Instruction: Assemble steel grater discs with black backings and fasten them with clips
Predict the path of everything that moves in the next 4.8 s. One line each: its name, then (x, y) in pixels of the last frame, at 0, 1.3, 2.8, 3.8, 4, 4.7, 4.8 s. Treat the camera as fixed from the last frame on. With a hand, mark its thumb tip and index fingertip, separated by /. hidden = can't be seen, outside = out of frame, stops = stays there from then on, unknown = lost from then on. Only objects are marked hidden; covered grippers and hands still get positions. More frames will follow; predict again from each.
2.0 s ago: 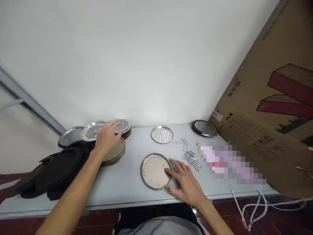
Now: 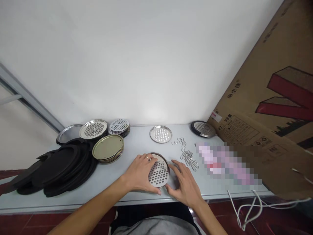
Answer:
blue patterned lid with olive-gold inside: (108, 147) (108, 147) (108, 147) (108, 147) (108, 146) (104, 136) (109, 133)
left hand: (162, 194)/(160, 162) (145, 175)/(146, 162) (145, 175)/(145, 161) (128, 159)/(129, 151) (116, 155)/(116, 151) (99, 142)/(98, 142) (100, 142)/(99, 142)
right hand: (168, 183)/(168, 166) (157, 182)/(155, 169) (223, 157)/(232, 153) (162, 179)/(161, 169) (163, 178)/(162, 170) (164, 178)/(163, 168) (165, 176)/(166, 165)

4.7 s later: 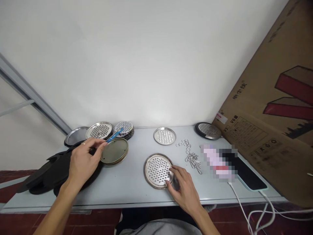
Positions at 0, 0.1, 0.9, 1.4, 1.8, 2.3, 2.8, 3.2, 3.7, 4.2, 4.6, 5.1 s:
blue patterned lid with olive-gold inside: (111, 138) (115, 135) (160, 169) (157, 168) (158, 167) (158, 170) (157, 171) (157, 170) (158, 168) (132, 147) (108, 148) (114, 149)
left hand: (106, 144)/(105, 144) (107, 144)/(106, 144) (148, 162)/(148, 164) (146, 161)/(145, 157) (147, 158)/(146, 159) (147, 159)/(146, 158) (146, 158)/(146, 159) (148, 161)/(147, 158) (151, 164)/(148, 155) (131, 153)/(131, 153) (109, 155)/(116, 149) (119, 160)/(119, 153)
right hand: (169, 180)/(168, 171) (170, 178)/(171, 168) (171, 176)/(172, 163) (167, 173)/(169, 162) (165, 170)/(170, 159) (164, 171)/(168, 165) (158, 187)/(169, 164) (159, 188)/(169, 163) (160, 186)/(169, 162) (168, 183)/(176, 162) (165, 183)/(168, 168) (164, 187)/(167, 187)

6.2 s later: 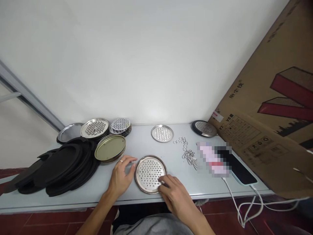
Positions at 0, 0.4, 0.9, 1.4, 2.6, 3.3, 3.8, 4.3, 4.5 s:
flat perforated steel disc: (151, 174) (151, 174) (151, 174) (152, 174) (170, 169) (178, 166) stops
plain round steel tray: (151, 175) (151, 175) (152, 174) (152, 175) (151, 174) (97, 154) (105, 149) (110, 145) (110, 145)
left hand: (134, 163)/(137, 160) (142, 161)/(142, 160) (142, 159)/(145, 161) (142, 168)/(144, 167) (138, 164)/(140, 161) (88, 137)/(88, 133) unknown
right hand: (164, 190)/(161, 197) (160, 195)/(157, 188) (161, 194)/(158, 188) (161, 192)/(160, 193) (178, 166)/(177, 165) (185, 164)/(189, 163) (185, 164)/(189, 164) (185, 164)/(187, 162) (186, 164)/(186, 162)

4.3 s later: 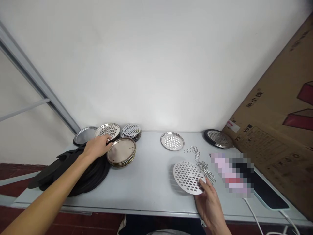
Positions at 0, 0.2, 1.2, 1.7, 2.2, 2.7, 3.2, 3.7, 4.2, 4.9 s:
flat perforated steel disc: (189, 178) (189, 178) (189, 177) (196, 176) (194, 176) stops
rimmed perforated steel tray: (108, 132) (108, 132) (113, 124) (162, 171) (159, 168) (156, 162) (155, 162) (163, 169) (151, 151) (155, 149)
left hand: (111, 143)/(110, 140) (107, 139)/(106, 135) (110, 133)/(109, 134) (153, 184)/(152, 191) (146, 180)/(150, 182) (147, 175)/(152, 173) (149, 172)/(152, 173) (152, 172)/(156, 173) (145, 165)/(153, 162) (130, 157)/(129, 155)
right hand: (199, 176)/(200, 174) (199, 177)/(199, 174) (198, 177)/(198, 172) (205, 178)/(204, 173) (204, 178)/(203, 171) stops

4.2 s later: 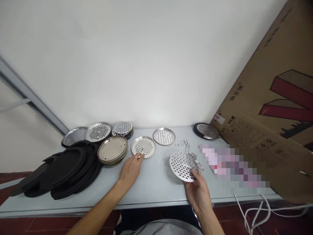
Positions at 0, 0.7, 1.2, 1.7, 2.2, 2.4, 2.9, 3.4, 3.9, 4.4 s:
flat perforated steel disc: (184, 166) (183, 166) (182, 167) (185, 166) (184, 164) (183, 164) (182, 164) (174, 171) (182, 164) (185, 166)
plain round steel tray: (112, 148) (113, 147) (114, 147) (143, 155) (156, 176) (158, 176) (159, 176) (159, 177) (159, 180) (127, 153)
left hand: (137, 162)/(145, 158) (121, 155)/(121, 153) (120, 154)/(119, 153) (142, 172)/(145, 175) (152, 191)/(156, 196) (156, 196)/(162, 189) (156, 195)/(170, 193) (151, 189)/(151, 173) (154, 195)/(155, 201) (119, 167)/(121, 167)
right hand: (192, 168)/(192, 161) (190, 169)/(190, 161) (191, 168)/(190, 161) (194, 168)/(192, 160) (193, 168)/(193, 162) (193, 167)/(192, 160) (191, 167)/(190, 159) (179, 170)/(179, 170) (191, 165)/(190, 162) (193, 166)/(194, 164)

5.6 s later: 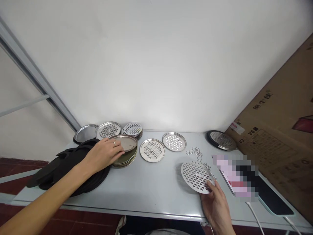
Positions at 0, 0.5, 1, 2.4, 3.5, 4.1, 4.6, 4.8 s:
flat perforated steel disc: (198, 177) (175, 177) (175, 177) (175, 177) (180, 191) (183, 185) (178, 185) (178, 184)
plain round steel tray: (122, 144) (108, 137) (102, 139) (124, 150) stops
blue patterned lid with olive-gold inside: (123, 154) (123, 154) (123, 151) (207, 179) (178, 184) stops
left hand: (123, 150)/(122, 152) (106, 150)/(106, 151) (101, 153)/(101, 155) (162, 195)/(166, 180) (175, 191)/(185, 194) (170, 198)/(171, 183) stops
right hand: (206, 178)/(207, 175) (175, 172)/(181, 163) (135, 147)/(138, 151) (218, 186)/(219, 185) (201, 205)/(198, 185) (202, 200)/(188, 189) (189, 202)/(181, 197) (186, 201)/(181, 196)

